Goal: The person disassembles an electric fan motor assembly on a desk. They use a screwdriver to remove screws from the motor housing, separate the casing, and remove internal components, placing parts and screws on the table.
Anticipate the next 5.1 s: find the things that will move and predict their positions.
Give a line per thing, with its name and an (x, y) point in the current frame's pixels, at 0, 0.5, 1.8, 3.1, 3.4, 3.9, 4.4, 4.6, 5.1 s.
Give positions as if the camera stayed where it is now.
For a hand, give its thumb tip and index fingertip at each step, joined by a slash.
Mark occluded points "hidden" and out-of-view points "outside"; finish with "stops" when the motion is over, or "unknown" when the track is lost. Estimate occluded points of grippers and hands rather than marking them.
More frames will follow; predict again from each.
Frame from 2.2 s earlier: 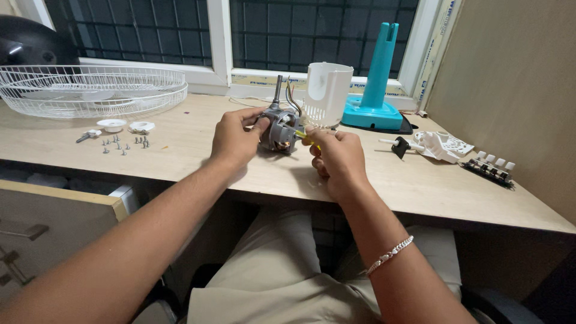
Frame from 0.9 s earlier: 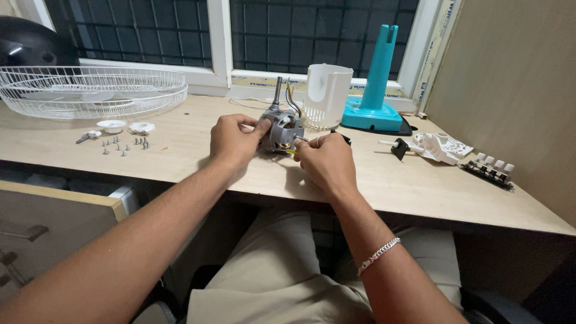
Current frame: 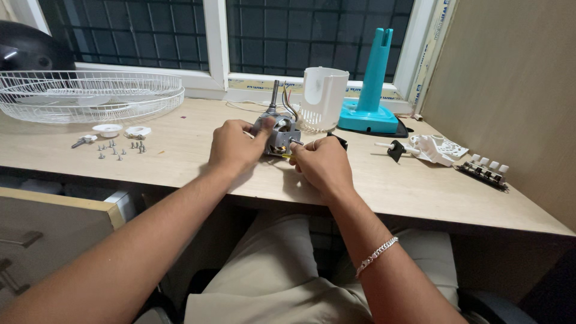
yellow screwdriver: (287, 157) (284, 156) (278, 150) (292, 154) (291, 154) (280, 150) (280, 150) (279, 148) (292, 152)
left hand: (276, 124)/(258, 146) (282, 129)/(262, 149) (277, 123)/(258, 153) (276, 99)/(254, 107) (286, 103)/(280, 116) (271, 102)/(272, 116) stops
right hand: (292, 145)/(297, 165) (284, 149)/(292, 159) (277, 155)/(282, 156) (274, 157)/(296, 159) (276, 155)/(291, 160) (280, 152)/(290, 160) (280, 156)/(294, 160) (280, 156)/(296, 160) (293, 156)/(294, 157)

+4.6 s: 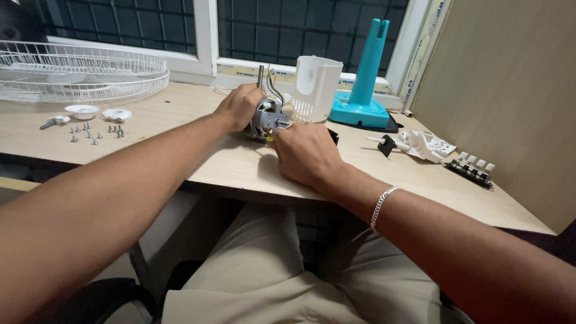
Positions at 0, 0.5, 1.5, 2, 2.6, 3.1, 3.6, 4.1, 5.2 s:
yellow screwdriver: (270, 139) (284, 144) (313, 154) (321, 152) (322, 152) (322, 154) (321, 154) (320, 155) (316, 158)
left hand: (262, 92)/(264, 104) (260, 92)/(262, 107) (259, 88)/(262, 101) (258, 85)/(259, 102) (263, 94)/(260, 97) (264, 97)/(261, 97) (266, 96)/(255, 90) (264, 98)/(263, 97) (266, 98)/(265, 98)
right hand: (272, 147)/(288, 152) (285, 148)/(286, 149) (301, 159)/(313, 154) (315, 159)/(317, 147) (318, 158)/(318, 145) (316, 158)/(318, 147) (319, 160)/(317, 146) (317, 160)/(317, 148) (310, 162)/(314, 154)

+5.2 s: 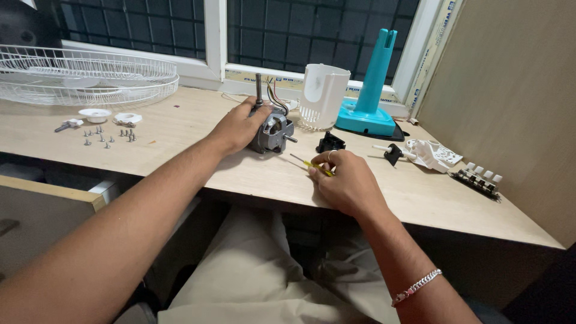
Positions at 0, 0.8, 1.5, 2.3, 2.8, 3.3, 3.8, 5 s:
right hand: (310, 171)/(314, 163) (313, 146)/(322, 154) (315, 145)/(323, 161) (320, 141)/(324, 147) (321, 142)/(322, 149) (320, 143)/(324, 152) (306, 170)/(319, 157) (312, 174)/(320, 171)

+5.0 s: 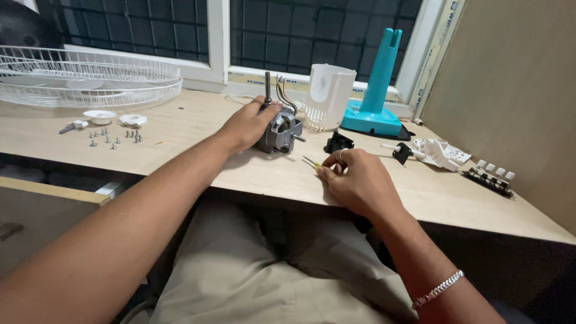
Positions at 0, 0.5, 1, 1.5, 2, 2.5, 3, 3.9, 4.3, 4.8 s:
yellow screwdriver: (320, 167) (334, 149) (336, 159) (322, 144) (327, 150) (324, 159) (325, 162) (315, 167) stops
black gearbox cover with white shaft: (402, 153) (402, 153) (402, 153) (402, 153) (402, 153) (402, 153) (402, 153) (402, 153) (402, 153) (386, 151)
white cylindrical oscillation knob: (419, 155) (419, 155) (419, 155) (419, 155) (419, 155) (419, 155) (419, 155) (419, 155) (419, 155) (403, 148)
left hand: (278, 105)/(275, 106) (279, 102)/(275, 107) (276, 96)/(265, 96) (291, 132)/(273, 104) (285, 140)/(278, 106) (287, 139)/(275, 112) (299, 138)/(258, 105) (278, 149)/(243, 101) (270, 144)/(246, 111) (269, 140)/(264, 130)
right hand: (318, 171)/(326, 169) (329, 151)/(339, 151) (320, 150)/(328, 161) (318, 148)/(319, 146) (319, 156)/(324, 152) (315, 166)/(320, 159) (315, 167)/(322, 162) (372, 111)/(383, 112) (428, 139)/(407, 121) (389, 158)/(384, 145)

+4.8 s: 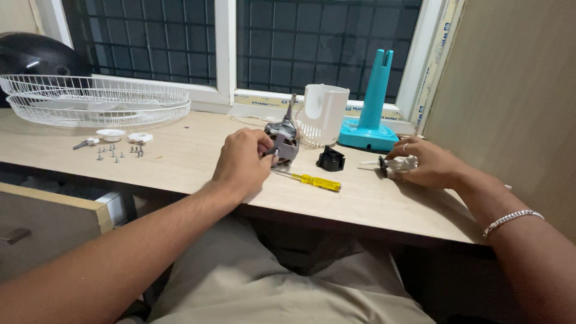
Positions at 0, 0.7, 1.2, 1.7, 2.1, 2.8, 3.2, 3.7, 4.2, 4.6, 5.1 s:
black gearbox cover with white shaft: (383, 167) (330, 151) (309, 157) (302, 157) (297, 159) (298, 165) (298, 166) (292, 157) (282, 157) (285, 157) (289, 157)
white cylindrical oscillation knob: (401, 164) (351, 138) (329, 148) (322, 150) (317, 154) (309, 160) hidden hidden hidden hidden hidden
left hand: (273, 158)/(269, 149) (296, 157)/(290, 142) (318, 172)/(309, 147) (297, 151)/(300, 144) (287, 153)/(294, 156) (281, 164)/(294, 163) (283, 166)/(294, 169) (284, 149)/(292, 147) (305, 147)/(287, 159) (296, 142)/(283, 170) (297, 141)/(285, 173)
right hand: (392, 174)/(387, 162) (344, 138)/(340, 140) (331, 142)/(325, 145) (328, 149)/(321, 150) (326, 153)/(319, 154) (307, 163)/(308, 164) (309, 165)/(306, 170) (306, 154)/(301, 158) (296, 162)/(303, 168) (294, 168)/(307, 176) (295, 168)/(305, 172)

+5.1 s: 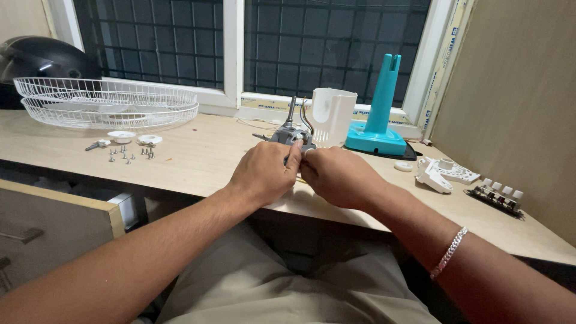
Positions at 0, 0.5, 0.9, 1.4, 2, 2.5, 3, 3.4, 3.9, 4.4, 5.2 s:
yellow screwdriver: (303, 181) (303, 181) (303, 181) (303, 181) (303, 181) (303, 181) (303, 181) (303, 181) (326, 185) (411, 169) (421, 202)
black gearbox cover with white shaft: (297, 159) (301, 159) (303, 165) (307, 153) (281, 134) (308, 153) (309, 157) (310, 158) (313, 162) (323, 174) (338, 178)
white cylindrical oscillation knob: hidden (313, 157) (317, 157) (327, 140) (398, 111) (358, 171) (363, 179) stops
left hand: (302, 144)/(290, 176) (305, 149)/(309, 147) (319, 165)/(316, 161) (313, 136)/(312, 157) (286, 118)/(286, 136) (311, 146)/(314, 147) (313, 151)/(310, 147) (314, 153)/(309, 150) (319, 158)/(313, 153) (327, 169)/(324, 161) (320, 168)/(319, 158)
right hand: (300, 170)/(310, 175) (306, 156)/(305, 166) (311, 136)/(319, 163) (314, 113)/(330, 139) (395, 94)/(394, 116) (349, 174)/(347, 167) (362, 157)/(361, 155) (363, 181)/(355, 171) (335, 192)/(335, 186) (411, 169)/(416, 175) (501, 150)/(510, 156)

